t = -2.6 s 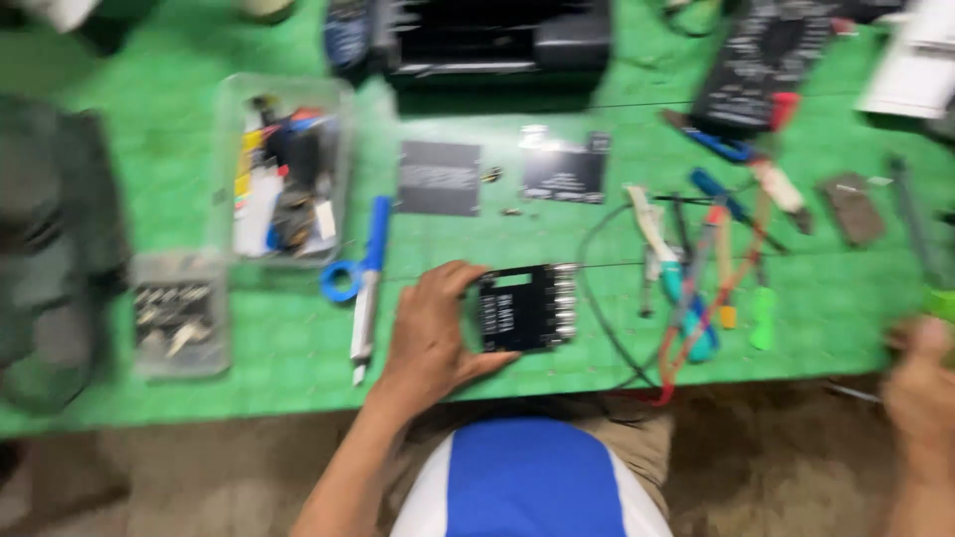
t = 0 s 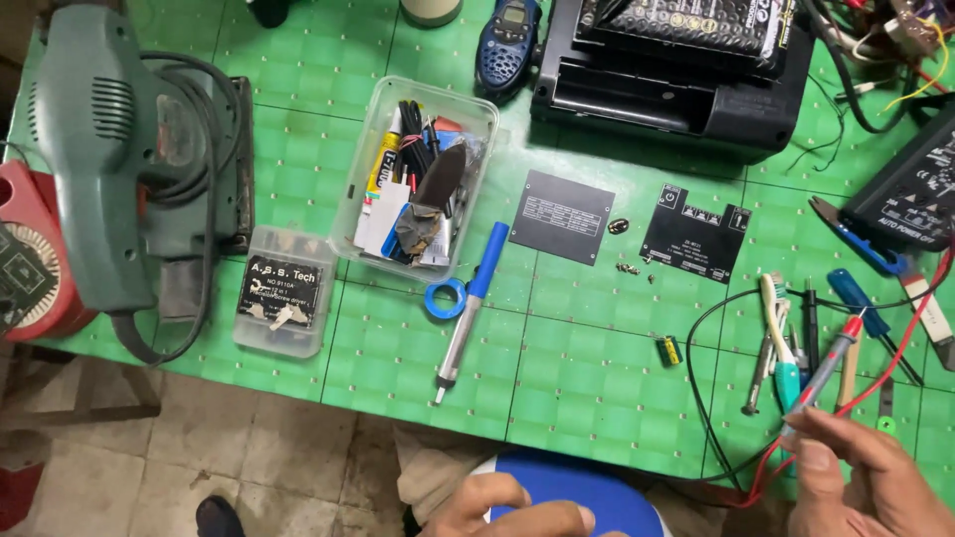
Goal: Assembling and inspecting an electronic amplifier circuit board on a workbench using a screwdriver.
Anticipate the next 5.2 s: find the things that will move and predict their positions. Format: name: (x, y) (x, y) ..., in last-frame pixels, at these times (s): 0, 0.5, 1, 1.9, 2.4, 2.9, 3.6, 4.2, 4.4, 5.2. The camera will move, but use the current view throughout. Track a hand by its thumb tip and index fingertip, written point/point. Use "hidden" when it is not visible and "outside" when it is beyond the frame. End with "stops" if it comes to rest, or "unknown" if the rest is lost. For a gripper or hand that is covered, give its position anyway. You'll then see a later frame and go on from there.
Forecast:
black ZK-MT21 amplifier board: hidden hidden hidden hidden hidden hidden (608, 422) (587, 394) stops
knife blade with taped handle: (436, 186) (436, 186) (436, 186) (430, 212) hidden hidden hidden hidden hidden hidden
bundled black test lead: (416, 142) (416, 142) (416, 142) (423, 116) (417, 121) (415, 131) stops
right hand: (810, 446)/(811, 411) (732, 357)/(735, 332) (481, 173)/(477, 145) (435, 174)/(424, 162) (420, 211)/(427, 163) (432, 266)/(432, 217) (425, 266)/(412, 187) (411, 210)/(415, 201) (412, 206)/(416, 195) (418, 232)/(461, 223)

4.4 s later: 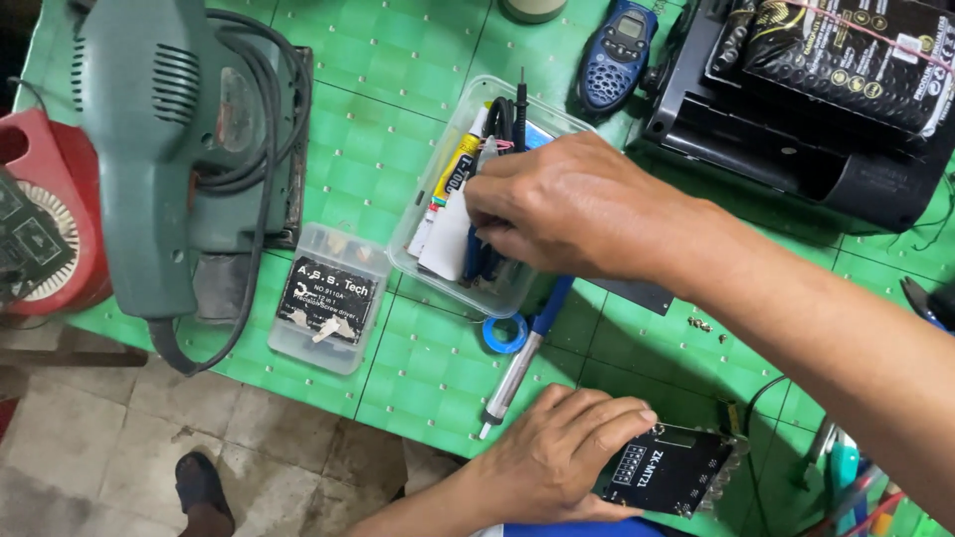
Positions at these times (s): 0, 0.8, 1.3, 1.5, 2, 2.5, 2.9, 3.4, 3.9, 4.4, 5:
black ZK-MT21 amplifier board: (671, 470) (668, 465) (667, 467) (669, 467) (649, 452) (658, 447) stops
left hand: (650, 509)/(645, 416) (645, 505)/(646, 414) (643, 505)/(646, 416) (647, 506)/(646, 417) (628, 497)/(628, 408) (636, 489)/(637, 404) (637, 488)/(637, 404) (637, 491)/(639, 406) (639, 493)/(637, 399) (647, 493)/(635, 387) (643, 511)/(627, 373)
right hand: (497, 234)/(505, 223) (490, 257)/(535, 250) (537, 238)/(518, 264) (556, 209)/(519, 209) outside (885, 502)/(879, 487) (864, 475)/(876, 480) (887, 439)/(891, 433) (858, 413)/(877, 411) (879, 395)/(886, 389) (743, 454)/(734, 430)

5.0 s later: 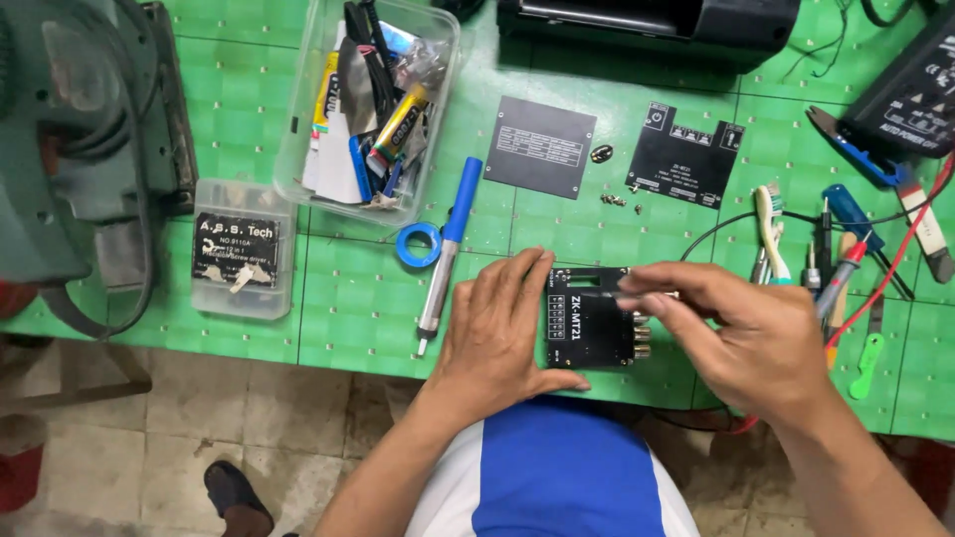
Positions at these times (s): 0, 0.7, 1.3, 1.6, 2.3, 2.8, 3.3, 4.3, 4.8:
black ZK-MT21 amplifier board: (592, 318) (586, 318) (585, 321) (581, 319) stops
thin metal needle tool: (627, 294) (580, 278) (575, 277) hidden hidden hidden hidden hidden hidden
left hand: (591, 389)/(545, 257) (585, 378)/(543, 261) (579, 380)/(543, 265) (577, 375)/(539, 266) stops
right hand: (648, 295)/(638, 276) (615, 283)/(603, 255) (615, 278)/(610, 280) (632, 283)/(611, 283) (614, 272)/(612, 290) (596, 281)/(601, 300) (607, 272)/(606, 291) (614, 277)/(603, 293) (602, 272)/(602, 300)

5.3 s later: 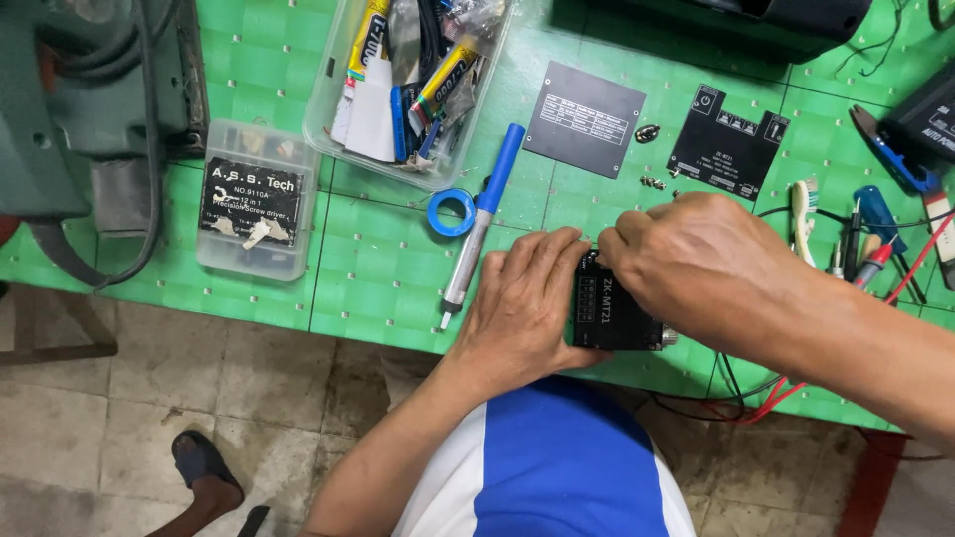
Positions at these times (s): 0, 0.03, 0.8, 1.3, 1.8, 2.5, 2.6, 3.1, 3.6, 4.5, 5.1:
black ZK-MT21 amplifier board: (618, 303) (617, 303) (616, 302) (616, 301) (627, 299) (638, 296) (639, 296) (636, 297) (626, 296) stops
thin metal needle tool: hidden hidden hidden hidden (690, 224) (637, 293) (635, 291) (632, 285) (613, 278) (707, 269) (766, 263)
left hand: (612, 353)/(582, 244) (612, 355)/(581, 245) (609, 353)/(581, 244) (614, 351)/(583, 244) (608, 354)/(594, 247) (605, 351)/(615, 241) (604, 351)/(614, 240) (603, 350)/(611, 240) (606, 345)/(599, 249) (612, 332)/(587, 246) (607, 350)/(586, 247)
right hand: (642, 252)/(644, 272) (644, 251)/(645, 270) (661, 245)/(654, 269) (628, 262)/(638, 281) (711, 230)/(737, 237) (661, 296)/(663, 290) (656, 294)/(658, 288) (653, 289)/(656, 286) (639, 292)/(649, 327) (624, 277)/(648, 309) (800, 267)/(799, 268)

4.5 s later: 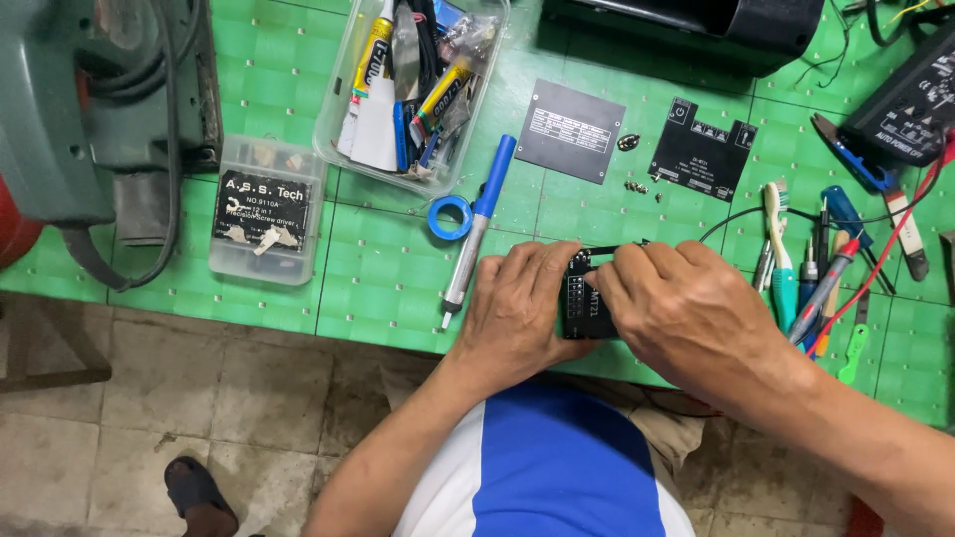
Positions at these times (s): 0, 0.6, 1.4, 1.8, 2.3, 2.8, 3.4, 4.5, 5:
black ZK-MT21 amplifier board: (609, 292) (611, 291) (617, 279) (619, 279) (636, 247) (639, 231) (664, 228) (705, 251) (717, 250)
dark green and yellow capacitor: (680, 269) (680, 269) (684, 271) (679, 263) (687, 261) (686, 258) (693, 282) (677, 279) (672, 293)
thin metal needle tool: (700, 264) (755, 257) (733, 234) stops
left hand: (605, 328)/(578, 247) (601, 346)/(578, 248) (581, 331)/(591, 201) (625, 309)/(564, 259) (622, 256)/(609, 203) (616, 226)/(577, 165) (702, 261)/(623, 160) (703, 293)/(717, 200) (707, 307)/(729, 206)
right hand: (614, 273)/(637, 303) (774, 262)/(773, 262) (688, 266)/(712, 244) (702, 264)/(700, 246) (713, 264)/(700, 248) (725, 257)/(694, 243) (727, 296)/(717, 269) (707, 284)/(749, 273) (699, 299)/(750, 293)

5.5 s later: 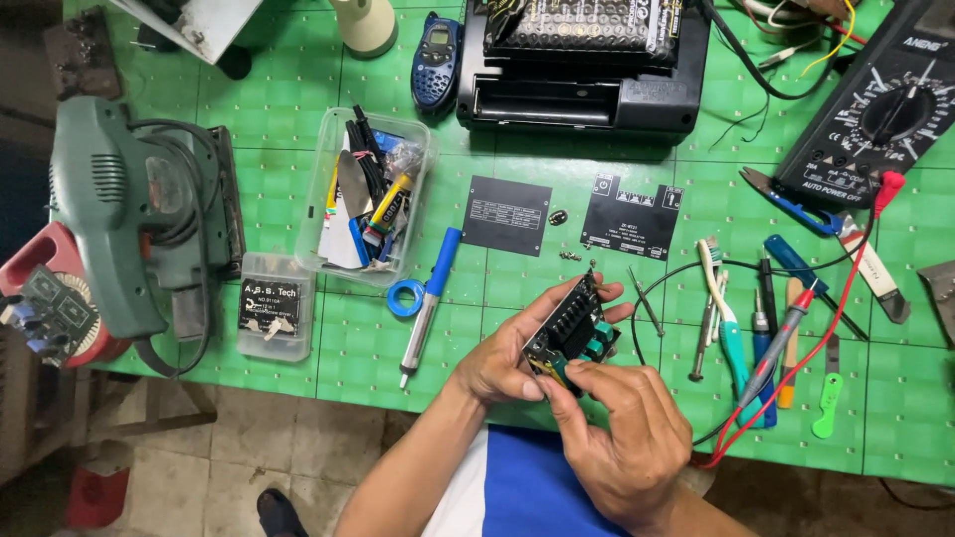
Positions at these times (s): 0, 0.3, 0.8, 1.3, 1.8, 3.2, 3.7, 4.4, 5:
dark green and yellow capacitor: (554, 367) (551, 365) (552, 373) (552, 367) (576, 331) (574, 303) (571, 307) (572, 310) (577, 316)
left hand: (541, 389)/(597, 282) (540, 388)/(596, 282) (543, 395)/(598, 286) (543, 392)/(596, 286) (563, 360)/(593, 291) (570, 322)/(583, 271) (568, 323)/(587, 274) (562, 328)/(590, 279) (576, 333)/(582, 269)
right hand: (543, 376)/(578, 377) (540, 378)/(575, 381) (539, 385)/(574, 387) (546, 382)/(570, 372) (574, 348)/(591, 327) (579, 307)/(579, 286) (574, 313)/(578, 291) (576, 318)/(577, 295) (584, 322)/(584, 299)

